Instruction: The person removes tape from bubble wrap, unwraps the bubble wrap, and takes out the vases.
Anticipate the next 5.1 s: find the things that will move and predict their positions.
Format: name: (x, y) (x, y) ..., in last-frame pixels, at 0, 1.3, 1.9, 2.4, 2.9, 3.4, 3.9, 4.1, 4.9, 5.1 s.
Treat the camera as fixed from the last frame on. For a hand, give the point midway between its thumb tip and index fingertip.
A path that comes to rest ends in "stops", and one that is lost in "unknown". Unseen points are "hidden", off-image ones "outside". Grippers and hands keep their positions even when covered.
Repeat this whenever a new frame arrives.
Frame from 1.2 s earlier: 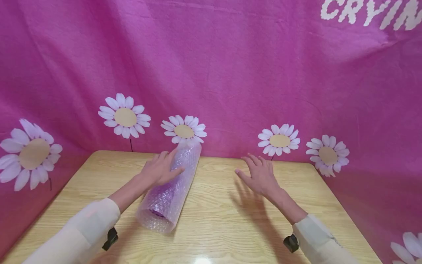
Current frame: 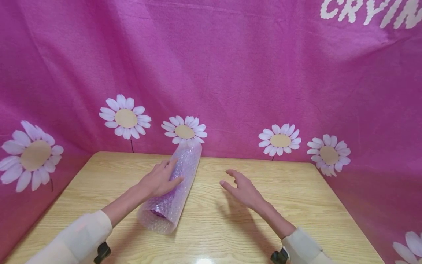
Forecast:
right hand: (226, 174) (207, 182) (198, 183) (191, 184) (188, 184) (185, 184) (184, 183) (184, 183) (188, 184) (190, 185)

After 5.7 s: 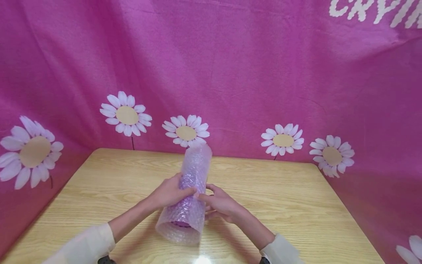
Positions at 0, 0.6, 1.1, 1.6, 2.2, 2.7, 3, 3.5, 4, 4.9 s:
clear bubble wrap sheet: (188, 194) (198, 196) (206, 197) (213, 198) stops
purple glass vase: (188, 197) (198, 199) (206, 200) (213, 201) stops
left hand: (196, 180) (205, 183) (211, 184) (216, 185) (216, 186) (213, 185) (214, 183) (217, 187) (218, 189) (219, 192)
right hand: (201, 187) (212, 189) (219, 190) (225, 191) stops

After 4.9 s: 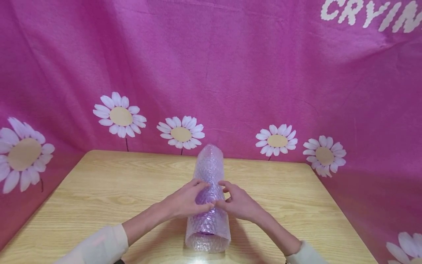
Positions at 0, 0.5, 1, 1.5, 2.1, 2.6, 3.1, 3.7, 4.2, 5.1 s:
right hand: (219, 190) (219, 193) (221, 201) (219, 200) (218, 198) (220, 198) (221, 197) (220, 194) (221, 194) (234, 193)

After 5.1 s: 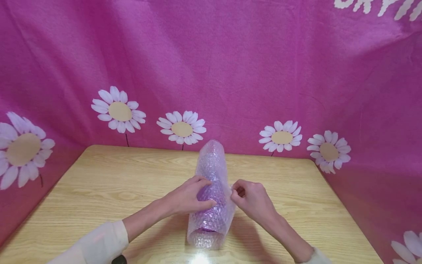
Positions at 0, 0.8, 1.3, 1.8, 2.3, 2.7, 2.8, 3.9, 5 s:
right hand: (236, 190) (236, 191) (225, 183) (221, 169) (218, 164) (218, 164) (218, 163) (221, 157) (222, 156)

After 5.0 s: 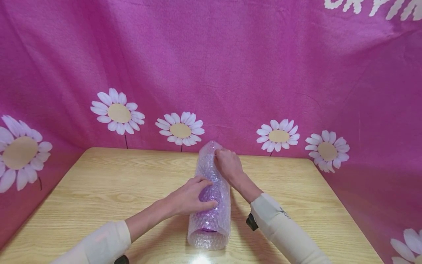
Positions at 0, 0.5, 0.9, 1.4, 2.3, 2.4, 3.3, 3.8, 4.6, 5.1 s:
clear bubble wrap sheet: (210, 196) (211, 195) (210, 196) (210, 196) (211, 195) (211, 195) (218, 196) (223, 198) stops
right hand: (220, 157) (220, 156) (220, 155) (221, 154) (225, 154) (226, 154) (236, 159) (243, 164) (252, 174) (253, 175)

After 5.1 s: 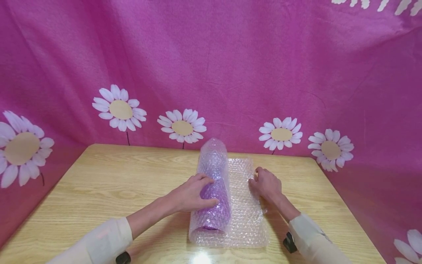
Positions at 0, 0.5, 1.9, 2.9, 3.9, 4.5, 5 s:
clear bubble wrap sheet: (226, 197) (226, 197) (225, 197) (222, 197) (216, 197) stops
purple glass vase: (213, 197) (213, 197) (211, 198) (207, 197) (202, 196) stops
left hand: (219, 189) (218, 189) (216, 188) (208, 186) (193, 186) (193, 186) (197, 183)
right hand: (255, 173) (246, 166) (221, 177) (212, 176) (199, 175) (201, 173) (215, 176)

